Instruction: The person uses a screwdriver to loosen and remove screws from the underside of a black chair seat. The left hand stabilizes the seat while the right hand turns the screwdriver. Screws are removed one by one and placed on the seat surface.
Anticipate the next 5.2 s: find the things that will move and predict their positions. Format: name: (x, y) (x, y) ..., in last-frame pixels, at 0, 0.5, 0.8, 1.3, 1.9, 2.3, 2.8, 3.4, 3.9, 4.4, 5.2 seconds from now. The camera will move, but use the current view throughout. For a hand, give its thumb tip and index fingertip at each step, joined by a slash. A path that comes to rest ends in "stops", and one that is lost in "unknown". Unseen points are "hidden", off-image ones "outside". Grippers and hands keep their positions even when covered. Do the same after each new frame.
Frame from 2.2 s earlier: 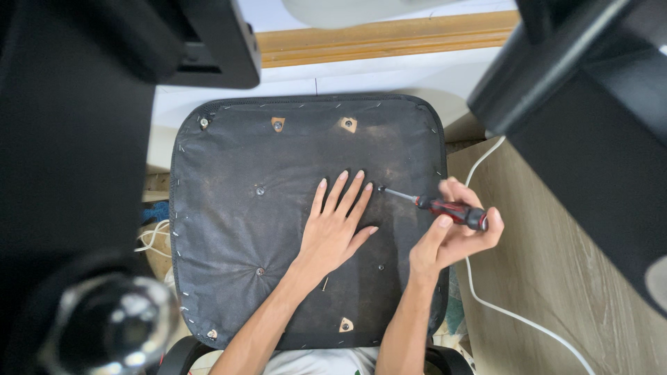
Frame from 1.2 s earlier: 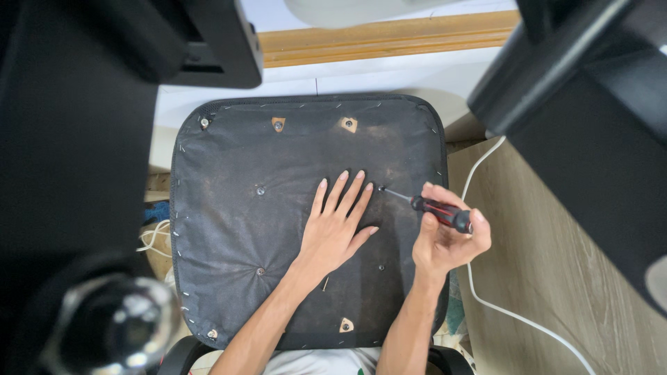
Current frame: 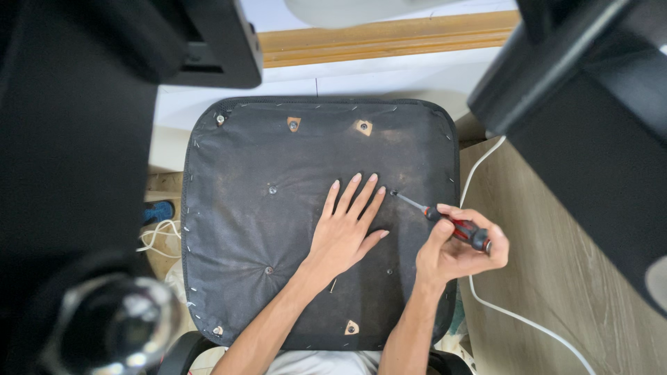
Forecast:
red and black screwdriver: (450, 223) (459, 221) (447, 221) (447, 216) (450, 223) (447, 222) (449, 222) (450, 224) (442, 233) (445, 234) (434, 240)
right hand: (450, 217)/(493, 226) (458, 213)/(518, 218) (439, 219)/(497, 226) (437, 218)/(491, 223) (445, 223)/(494, 231) (441, 224)/(489, 227) (446, 223)/(491, 226) (462, 240)/(501, 232) (446, 253)/(470, 237) (469, 274)/(466, 234) (472, 283)/(449, 238)

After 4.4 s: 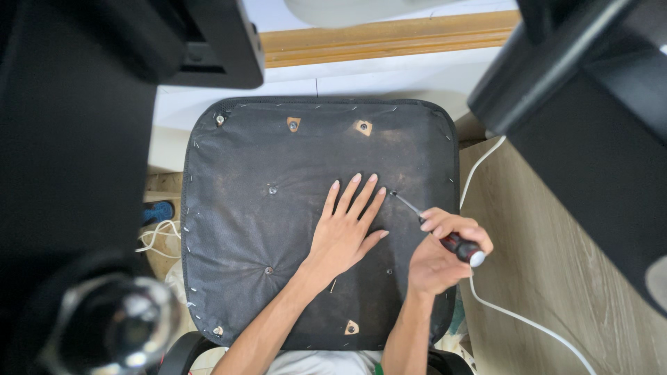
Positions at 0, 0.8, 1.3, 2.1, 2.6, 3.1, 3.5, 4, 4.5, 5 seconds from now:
red and black screwdriver: (444, 233) (433, 240) (437, 240) (454, 262) (353, 188) (333, 204) (325, 213) (317, 214) (310, 226) (308, 213)
black chair seat: (321, 223) (323, 224) (324, 224) (344, 225) (345, 225) (344, 224) stops
right hand: (468, 273)/(466, 234) (471, 283)/(448, 237) (456, 285)/(445, 241) (480, 290)/(457, 250) (398, 188)/(382, 159) (333, 222)/(349, 197) (314, 230)/(332, 208) (303, 222)/(314, 198) (286, 230)/(311, 215) (283, 223)/(307, 212)

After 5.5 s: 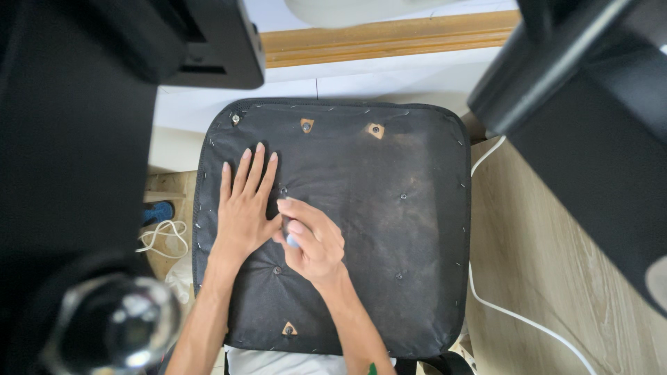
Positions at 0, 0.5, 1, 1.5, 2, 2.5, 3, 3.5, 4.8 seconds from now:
red and black screwdriver: (289, 224) (305, 226) (303, 227) (295, 231) (295, 225) (295, 232) (321, 208) (323, 204) (302, 202)
left hand: (290, 207)/(273, 154) (290, 227)/(273, 174) (290, 222)/(266, 169) (285, 222)/(268, 170) stops
right hand: (271, 226)/(289, 218) (297, 230)/(305, 243) (288, 243)/(305, 246) (294, 237)/(290, 247) (293, 241)/(299, 236) (282, 241)/(288, 250) (322, 228)/(341, 212) (324, 211)/(354, 199) (293, 212)/(314, 196)

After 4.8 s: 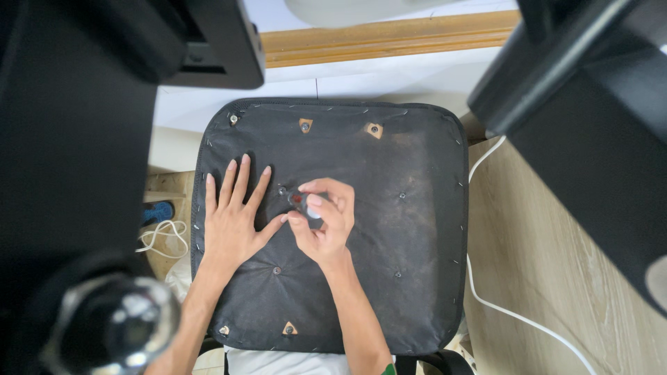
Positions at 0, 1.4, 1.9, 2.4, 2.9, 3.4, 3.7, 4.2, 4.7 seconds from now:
red and black screwdriver: (301, 201) (325, 199) (323, 206) (325, 205) (324, 205) (324, 202) (323, 205) (323, 205) (314, 211)
right hand: (292, 211)/(314, 195) (328, 208)/(356, 196) (335, 222)/(350, 206) (328, 217)/(356, 202) (338, 222)/(353, 206) (331, 214)/(357, 200) (327, 217)/(355, 200) (336, 221)/(351, 204) (313, 221)/(339, 210)

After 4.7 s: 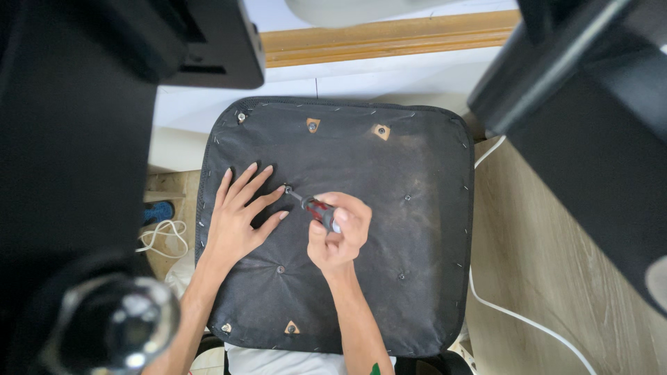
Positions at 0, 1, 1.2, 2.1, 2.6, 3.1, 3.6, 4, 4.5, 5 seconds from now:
right hand: (316, 221)/(342, 209) (314, 223)/(338, 211) (316, 228)/(342, 213) (328, 227)/(341, 213) (318, 219)/(344, 209) (325, 229)/(335, 217) (318, 226)/(338, 213) (327, 229)/(338, 213) (315, 224)/(332, 216) (327, 231)/(337, 217)

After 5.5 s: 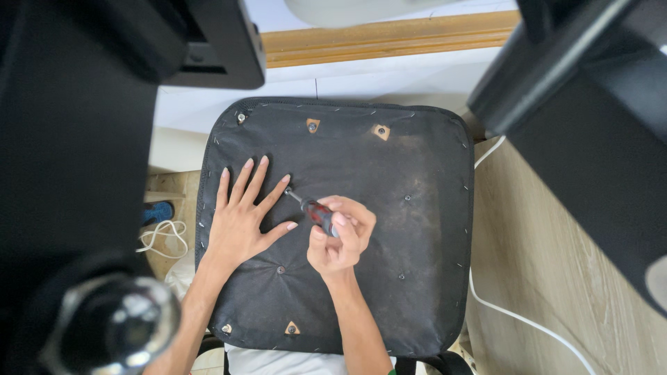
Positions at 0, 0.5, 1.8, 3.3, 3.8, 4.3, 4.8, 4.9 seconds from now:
right hand: (318, 226)/(337, 213) (327, 230)/(336, 219) (313, 237)/(326, 223) (315, 232)/(327, 222) (309, 233)/(326, 222) (318, 233)/(330, 222) (305, 230)/(323, 225) (311, 232)/(325, 223)

